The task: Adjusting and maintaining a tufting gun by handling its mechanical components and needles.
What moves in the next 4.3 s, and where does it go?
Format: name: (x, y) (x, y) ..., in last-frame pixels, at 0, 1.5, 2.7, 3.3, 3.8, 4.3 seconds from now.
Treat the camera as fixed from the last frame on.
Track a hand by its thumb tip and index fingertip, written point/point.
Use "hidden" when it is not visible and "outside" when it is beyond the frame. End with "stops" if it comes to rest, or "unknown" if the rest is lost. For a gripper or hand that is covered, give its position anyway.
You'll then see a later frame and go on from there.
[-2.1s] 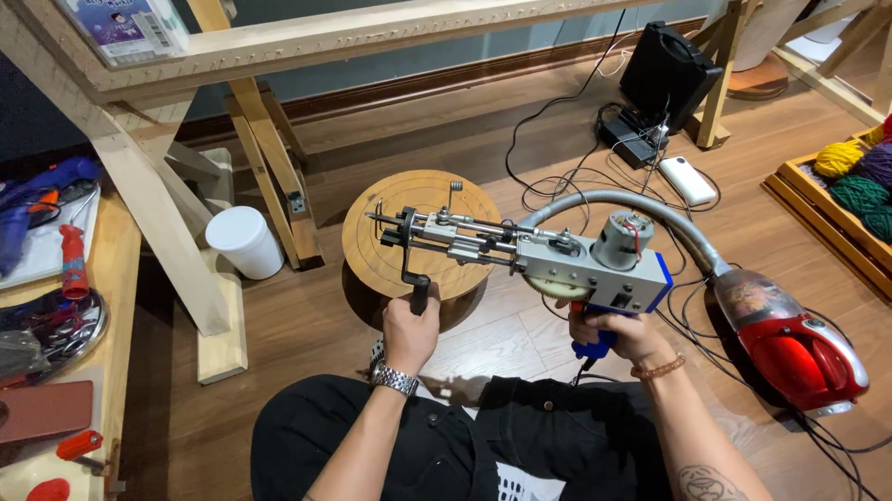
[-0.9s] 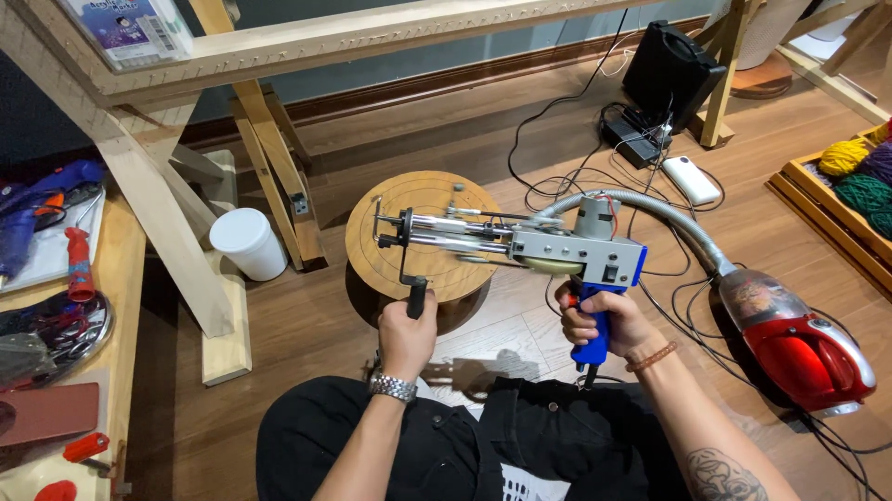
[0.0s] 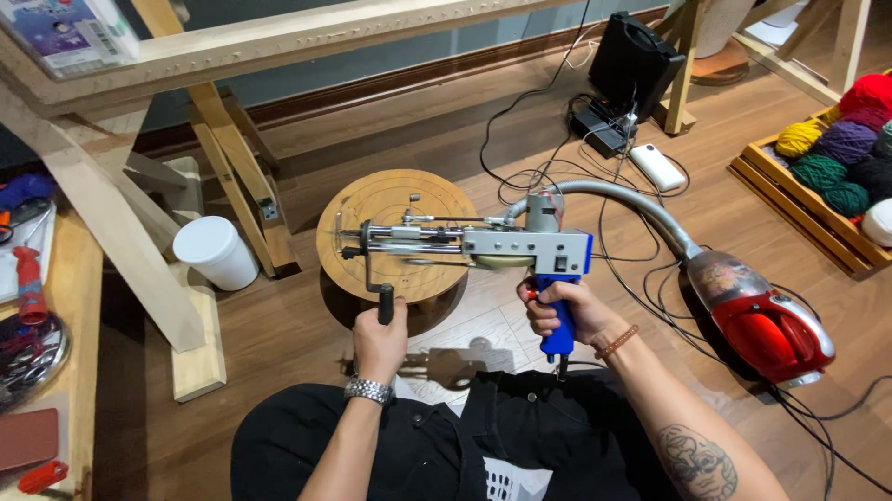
silver tufting gun with blue handle: (491, 246) (504, 290) (511, 309) (508, 310) (506, 307) (501, 309)
left hand: (400, 301)/(398, 336) (395, 288)/(386, 311) (392, 283)/(383, 302) (390, 282)/(377, 306) stops
right hand: (544, 301)/(523, 297) (511, 341)/(510, 333) (526, 327)/(524, 319) (526, 329)/(523, 320) (529, 332)/(525, 321) (514, 341)/(508, 324)

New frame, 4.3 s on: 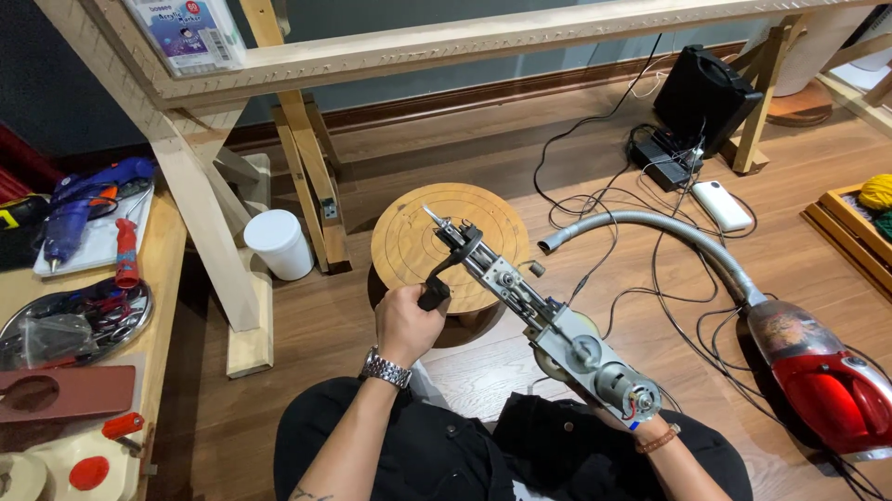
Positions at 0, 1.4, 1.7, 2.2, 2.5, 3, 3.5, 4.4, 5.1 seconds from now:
silver tufting gun with blue handle: (553, 331) (540, 292) (532, 294) (530, 299) (531, 301) (533, 302) (538, 311) (505, 357) (481, 385)
left hand: (448, 296)/(429, 316) (464, 267)/(457, 264) (461, 268)/(450, 270) (463, 269)/(450, 269) (462, 272)/(449, 273) (465, 281)/(454, 278) (473, 286)/(452, 298) (414, 335)/(387, 351) (389, 337)/(371, 358)
right hand: (562, 365)/(557, 347) (554, 350)/(530, 352) (540, 355)/(538, 366) (539, 354)/(532, 369) (538, 358)/(530, 370) (539, 361)/(534, 378) (539, 369)/(535, 381) (554, 411)/(530, 425) (541, 418)/(539, 438)

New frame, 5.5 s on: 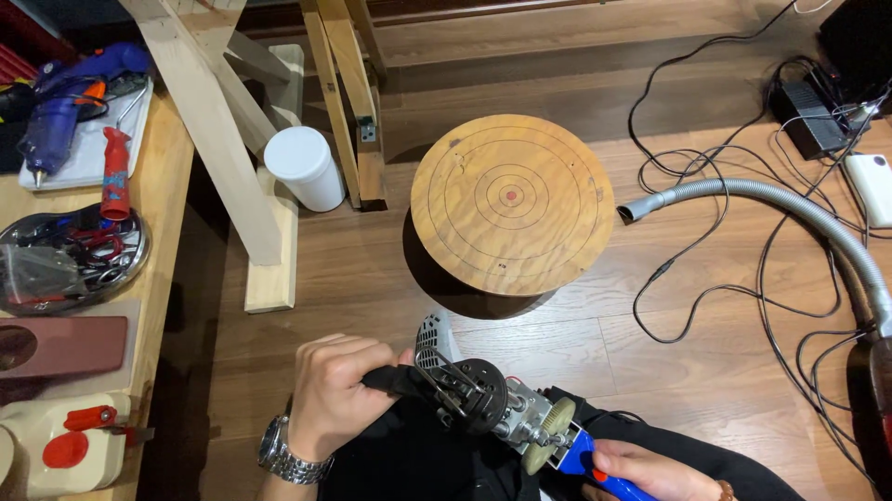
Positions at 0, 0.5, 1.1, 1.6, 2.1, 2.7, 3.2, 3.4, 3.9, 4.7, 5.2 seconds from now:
silver tufting gun with blue handle: (524, 419) (535, 419) (546, 419) (560, 421) (568, 376) (583, 392) (592, 400) (595, 401) (593, 404) (590, 367) (596, 354)
left hand: (415, 353)/(380, 381) (423, 354)/(387, 382) (433, 359)/(395, 390) (442, 362)/(405, 394) (481, 393)/(476, 320) (547, 360)/(558, 339) (563, 408)/(575, 351) (596, 433)/(588, 358) (593, 437)/(585, 363) (468, 327)/(476, 328) (493, 310)/(470, 330)
right hand: (593, 459)/(576, 471) (606, 461)/(578, 468) (610, 457)/(592, 468) (618, 455)/(578, 446) (625, 446)/(594, 430) (630, 446)/(603, 433) (636, 448)/(592, 422) (636, 449)/(598, 433) (634, 454)/(595, 431) (619, 435)/(584, 410) (624, 414)/(599, 407)

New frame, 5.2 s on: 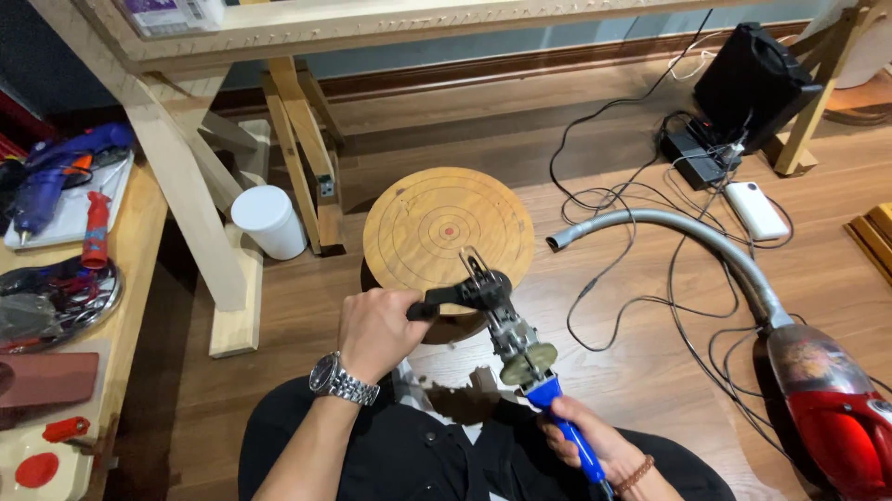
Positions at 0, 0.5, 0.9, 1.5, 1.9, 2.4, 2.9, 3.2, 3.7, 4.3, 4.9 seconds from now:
silver tufting gun with blue handle: (519, 348) (528, 312) (556, 299) (602, 285) (600, 288) (592, 291) (579, 292) (569, 301) stops
left hand: (424, 312)/(407, 330) (447, 302)/(424, 308) (425, 325)/(404, 317) (443, 379)/(442, 383) (496, 366)/(494, 356) (477, 280)/(478, 275) (497, 258)/(472, 198) (525, 238)/(509, 227) (515, 238)/(501, 244) (516, 240)/(498, 245) (515, 245)/(496, 248)
right hand: (554, 404)/(536, 404) (558, 361)/(556, 387) (581, 356)/(578, 374) (611, 346)/(597, 365) (611, 347)/(603, 372) (604, 348)/(599, 378) (594, 353)/(587, 379) (589, 360)/(584, 391) (580, 363)/(582, 391) stops

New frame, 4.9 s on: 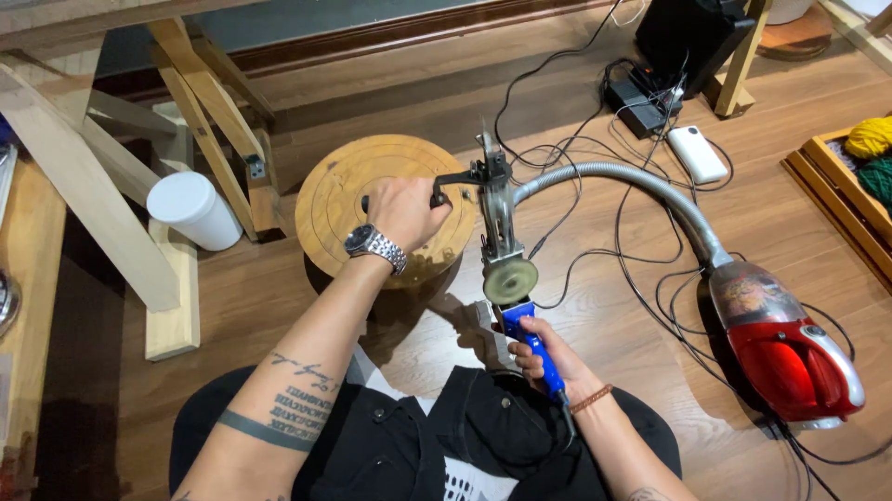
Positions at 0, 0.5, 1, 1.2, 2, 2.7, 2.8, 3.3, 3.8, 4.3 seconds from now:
silver tufting gun with blue handle: (506, 259) (501, 257) (511, 235) (517, 229) (512, 238) (503, 205) (492, 204) (494, 194) stops
left hand: (446, 206)/(428, 211) (441, 210)/(424, 218) (435, 214)/(420, 221) (435, 216)/(421, 224) (435, 226)/(417, 234) (398, 226)/(390, 235) (388, 224)/(380, 231) (398, 267)/(360, 244) (547, 359)/(548, 351) (544, 354)/(546, 351)
right hand: (521, 313)/(523, 339) (516, 306)/(520, 338) (534, 290)/(532, 304) (531, 286)/(536, 291) (532, 296)/(534, 297) (536, 254)/(552, 247) (538, 258)/(540, 259) (520, 271)/(535, 280) (527, 282)/(516, 261) (533, 284)/(517, 262)

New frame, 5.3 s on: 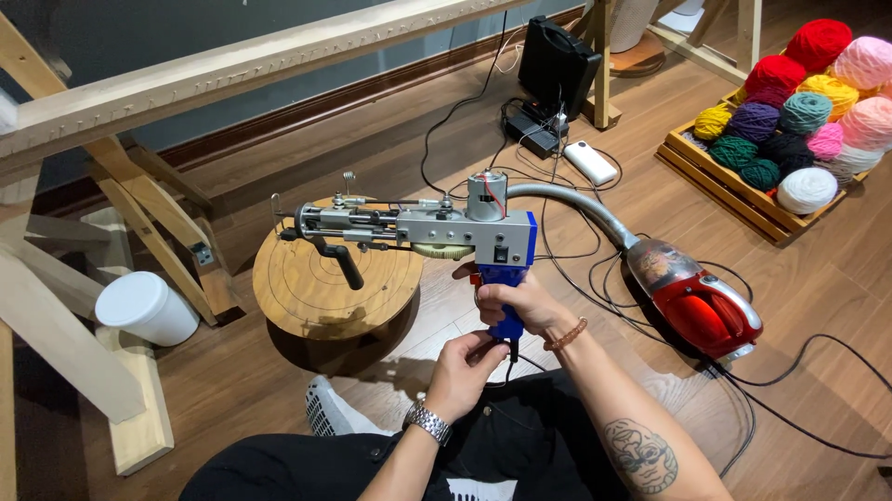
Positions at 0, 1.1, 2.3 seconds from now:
silver tufting gun with blue handle: (429, 230) (437, 232) (464, 205)
left hand: (506, 347)/(507, 347) (455, 324)/(437, 310) (380, 263)/(379, 292)
right hand: (477, 294)/(462, 278) (483, 294)/(475, 284) (611, 314)/(597, 293)

